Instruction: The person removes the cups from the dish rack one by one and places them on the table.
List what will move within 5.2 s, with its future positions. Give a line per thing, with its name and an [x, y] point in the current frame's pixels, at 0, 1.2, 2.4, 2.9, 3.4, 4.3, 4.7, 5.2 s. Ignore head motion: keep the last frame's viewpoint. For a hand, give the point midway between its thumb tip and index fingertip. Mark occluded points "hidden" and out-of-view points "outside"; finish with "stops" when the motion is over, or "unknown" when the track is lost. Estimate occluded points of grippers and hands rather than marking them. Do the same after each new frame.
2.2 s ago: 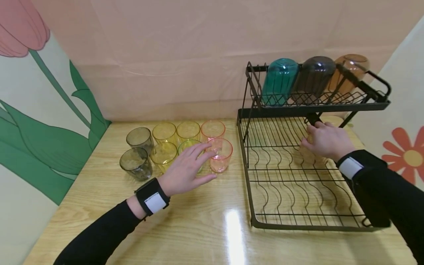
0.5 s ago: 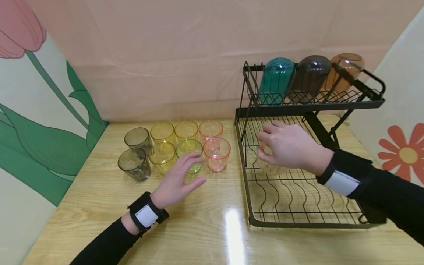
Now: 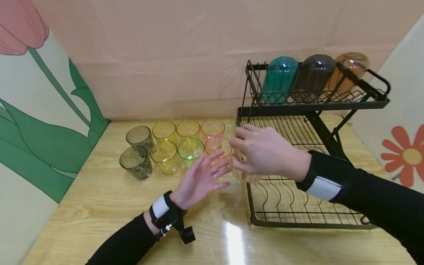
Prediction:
clear pink cup: [246, 169] [229, 171] [165, 195] [146, 193] [139, 191] [136, 189] [133, 188] [129, 187]
left hand: [225, 154] [240, 154] [176, 181] [165, 185] [158, 183] [157, 181] [171, 177] [201, 165]
right hand: [247, 155] [230, 164] [261, 161] [272, 162] [279, 166] [279, 161] [283, 149] [290, 87]

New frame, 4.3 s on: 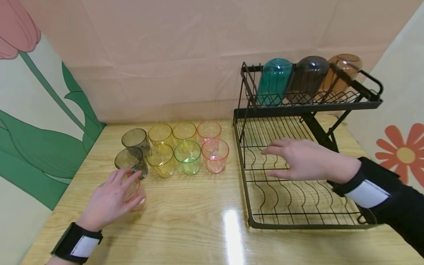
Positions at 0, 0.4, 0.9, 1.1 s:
left hand: [153, 185] [167, 180] [197, 168] [204, 167]
right hand: [276, 163] [279, 151] [284, 89] [278, 62]

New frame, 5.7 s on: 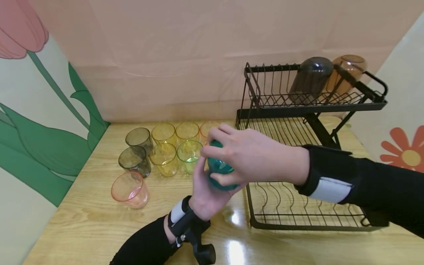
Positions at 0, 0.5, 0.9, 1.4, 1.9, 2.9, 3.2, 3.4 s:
teal cup: [223, 167] [219, 176] [196, 187] [176, 186] [165, 185] [164, 185] [156, 179] [156, 179]
left hand: [230, 146] [222, 155] [207, 171] [199, 187] [188, 186] [191, 181] [208, 178] [219, 179]
right hand: [220, 167] [222, 176] [250, 180] [275, 171] [282, 170] [287, 160] [302, 119] [309, 89]

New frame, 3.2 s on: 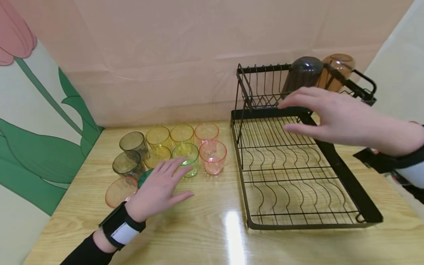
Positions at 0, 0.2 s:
left hand: [204, 180] [214, 181]
right hand: [293, 119] [299, 89]

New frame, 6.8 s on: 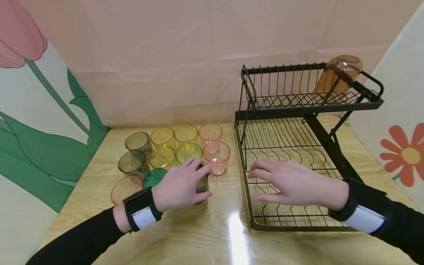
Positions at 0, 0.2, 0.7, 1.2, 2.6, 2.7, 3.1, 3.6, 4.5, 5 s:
tall dark smoky cup: [197, 185] [194, 184] [192, 183] [191, 184] hidden hidden hidden hidden [185, 174] [185, 174]
tall amber cup: [339, 79] [339, 79] [339, 79] [339, 79] [339, 79] [339, 79] [339, 79] [339, 79] [332, 82] [336, 66]
left hand: [222, 185] [218, 186] [215, 185] [214, 185] [227, 176] [227, 176] [227, 177] [228, 177] [231, 180] [237, 180]
right hand: [262, 188] [263, 187] [264, 187] [265, 187] [320, 94] [328, 78] [349, 41] [332, 53] [333, 72] [341, 50]

